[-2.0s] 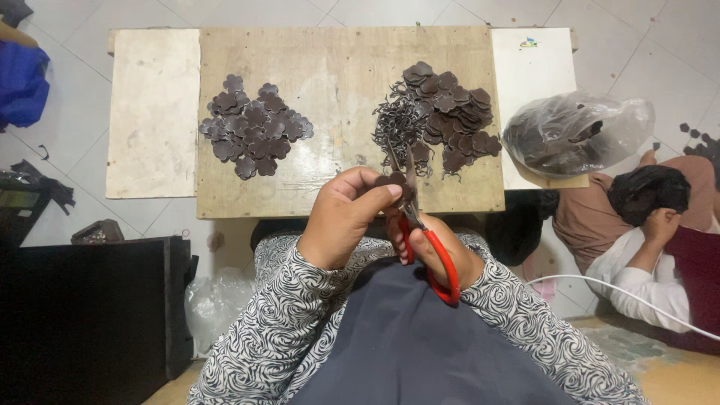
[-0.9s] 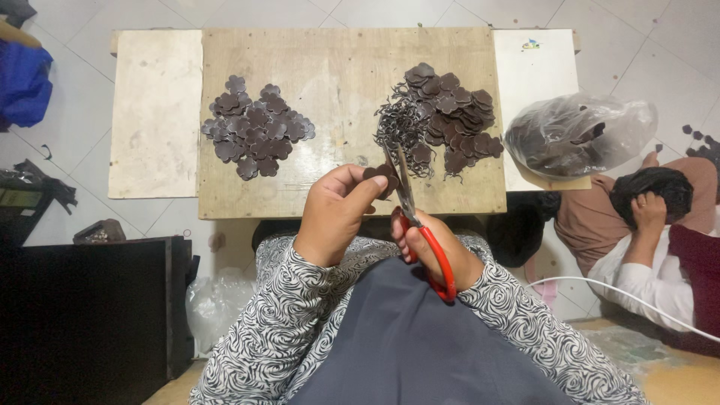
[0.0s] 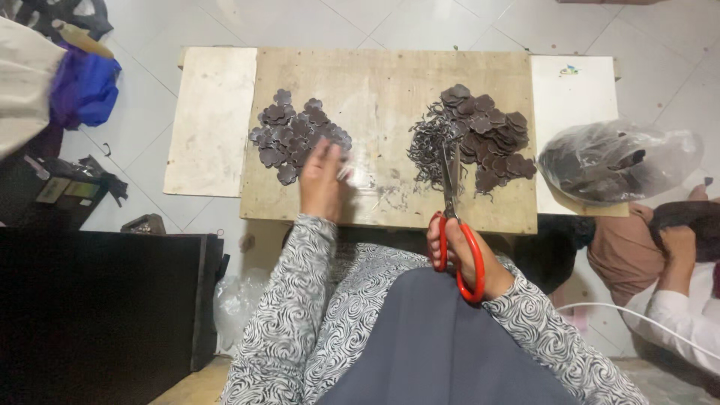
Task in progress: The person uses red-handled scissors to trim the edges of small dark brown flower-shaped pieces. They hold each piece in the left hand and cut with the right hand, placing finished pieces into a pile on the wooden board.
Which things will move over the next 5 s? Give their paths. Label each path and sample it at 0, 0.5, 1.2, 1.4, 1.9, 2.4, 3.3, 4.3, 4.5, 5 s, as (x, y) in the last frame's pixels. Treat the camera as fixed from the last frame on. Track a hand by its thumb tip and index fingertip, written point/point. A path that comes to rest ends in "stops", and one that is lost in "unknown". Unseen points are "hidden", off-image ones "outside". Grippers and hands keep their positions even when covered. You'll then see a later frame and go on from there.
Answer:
red-handled scissors: (450, 216) (458, 211) (490, 174) (489, 178) (473, 176) (471, 176) outside (573, 291) (557, 280) (515, 221)
dark brown flower-shaped piece: (454, 171) (454, 171) (454, 171) (457, 171) (449, 171) (449, 167) hidden (441, 161) (460, 153) (474, 152)
left hand: (336, 153)/(332, 149) (398, 220)/(371, 176) (453, 189)/(434, 141) (453, 185)/(449, 156) (444, 182)/(443, 158) (443, 177)/(442, 158) (439, 170)/(440, 157) (444, 165)/(440, 153) (454, 159)/(455, 144) (461, 163)/(457, 147)
right hand: (451, 218)/(435, 239) (448, 213)/(447, 234) (475, 181)/(481, 184) (474, 182)/(484, 181) (463, 180)/(476, 171) (468, 179)/(480, 165) outside (549, 298)/(567, 286) (533, 288)/(545, 281) (490, 237)/(500, 222)

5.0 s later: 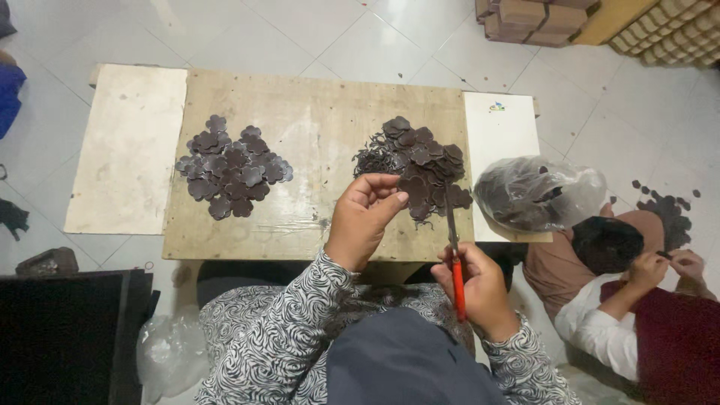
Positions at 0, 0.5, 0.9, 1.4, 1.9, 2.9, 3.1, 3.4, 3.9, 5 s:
red-handled scissors: (456, 253) (489, 216) (497, 203) (426, 229) (408, 236) stops
dark brown flower-shaped piece: (412, 190) (430, 209) (427, 209) (388, 178) (387, 182) (393, 191) (392, 191) (396, 194) (400, 195) (387, 192)
left hand: (402, 199)/(397, 181) (411, 217)/(417, 214) (409, 218)/(415, 190) (387, 188)/(380, 165) (388, 190)/(381, 175) (395, 195)/(389, 196) (392, 196)/(389, 197) (398, 199)/(393, 199) (403, 199)/(400, 199) (389, 192)/(384, 194)
right hand: (432, 270)/(442, 254) (460, 227)/(452, 223) (445, 218)/(456, 208) (399, 248)/(404, 231) (394, 251)/(386, 240) (412, 243)/(389, 239) (413, 244)/(387, 240) (416, 240)/(390, 240) (417, 240)/(393, 245) (411, 245)/(399, 260)

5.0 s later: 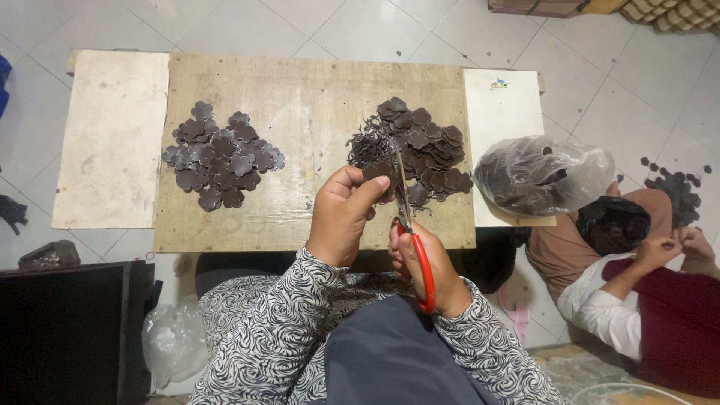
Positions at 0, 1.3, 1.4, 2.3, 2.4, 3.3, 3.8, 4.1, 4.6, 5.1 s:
dark brown flower-shaped piece: (380, 179) (375, 174) (381, 177) (378, 177) (378, 176) (389, 178) (388, 177) (397, 186) (397, 191) (385, 186)
left hand: (382, 180)/(378, 182) (376, 178)/(370, 178) (382, 183)/(373, 182) (380, 185)/(374, 179) (381, 184)/(375, 179) (388, 186)/(384, 178) (387, 185)/(382, 179) (395, 195)/(391, 190) (396, 197)/(393, 197) (386, 193)/(382, 193)
right hand: (405, 235)/(395, 250) (402, 236)/(393, 254) (404, 241)/(391, 254) (402, 241)/(395, 256) (402, 243)/(396, 257) (404, 242)/(390, 251) (403, 240)/(388, 251) (413, 246)/(385, 241) (417, 248)/(385, 241) (404, 245)/(376, 232)

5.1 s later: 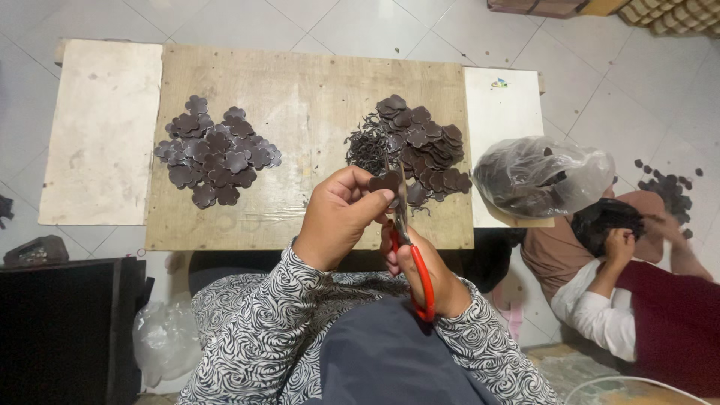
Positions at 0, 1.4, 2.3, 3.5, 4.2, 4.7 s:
dark brown flower-shaped piece: (385, 186) (386, 194) (385, 195) (387, 201) stops
left hand: (386, 193)/(382, 193) (387, 200)/(386, 196) (386, 202)/(386, 200) (389, 208)/(388, 209) (392, 203)/(391, 207) (394, 199)/(393, 202)
right hand: (403, 246)/(375, 232) (414, 256)/(374, 233) (409, 260)/(375, 235) (415, 255)/(379, 251) (408, 245)/(383, 237) (406, 240)/(383, 244)

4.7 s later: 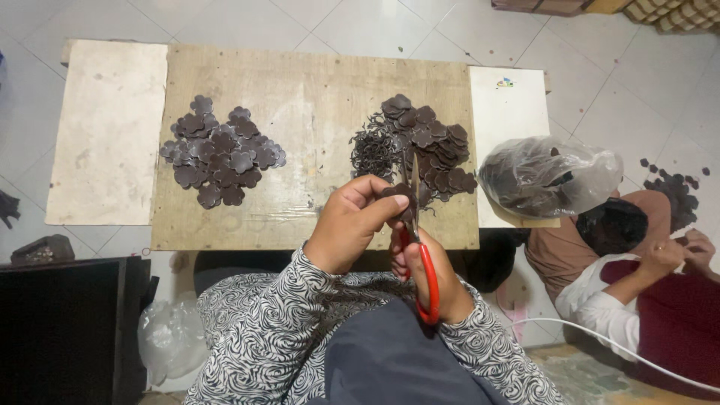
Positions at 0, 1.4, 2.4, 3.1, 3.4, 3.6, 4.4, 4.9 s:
dark brown flower-shaped piece: (398, 199) (378, 193) stops
left hand: (401, 200)/(399, 202) (384, 198)/(385, 202) (383, 198)/(383, 201) (383, 198)/(383, 201) (383, 197)/(384, 201) (391, 200)/(393, 200) (388, 201)/(391, 200) (385, 200)/(389, 200)
right hand: (412, 241)/(389, 245) (407, 254)/(380, 250) (404, 253)/(385, 252) (405, 251)/(393, 260) (405, 251)/(396, 262) (408, 250)/(393, 256) (412, 255)/(398, 262) (409, 253)/(400, 264)

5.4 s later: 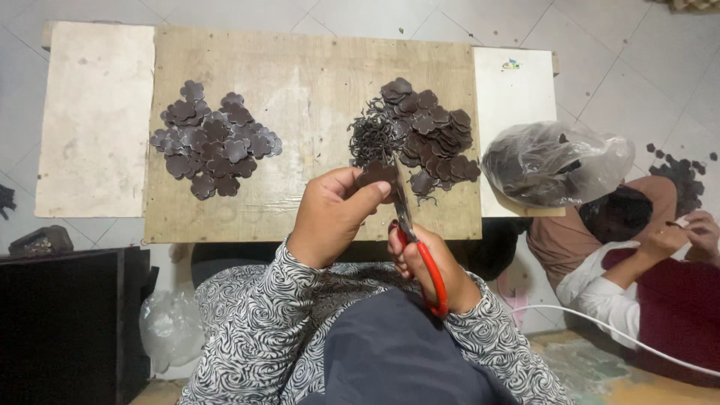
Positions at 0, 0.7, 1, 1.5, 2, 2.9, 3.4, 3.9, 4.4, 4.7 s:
dark brown flower-shaped piece: (378, 179) (375, 182) (376, 181) (376, 180) (377, 181) (386, 189) (394, 194) (397, 193) (391, 194) (387, 193)
left hand: (383, 187)/(388, 190) (381, 192)/(384, 193) (380, 190)/(383, 193) (379, 189)/(379, 194) (380, 191)/(382, 193) (383, 188)/(385, 184) (392, 197)/(394, 196) (395, 198)/(393, 199) (388, 197)/(387, 195) (383, 192)/(382, 194)
right hand: (410, 246)/(397, 254) (410, 251)/(401, 256) (408, 247)/(404, 258) (403, 252)/(394, 256) (406, 249)/(399, 258) (415, 253)/(387, 253) (422, 247)/(384, 234) (413, 239)/(389, 233) (408, 238)/(396, 249) (409, 239)/(398, 251)

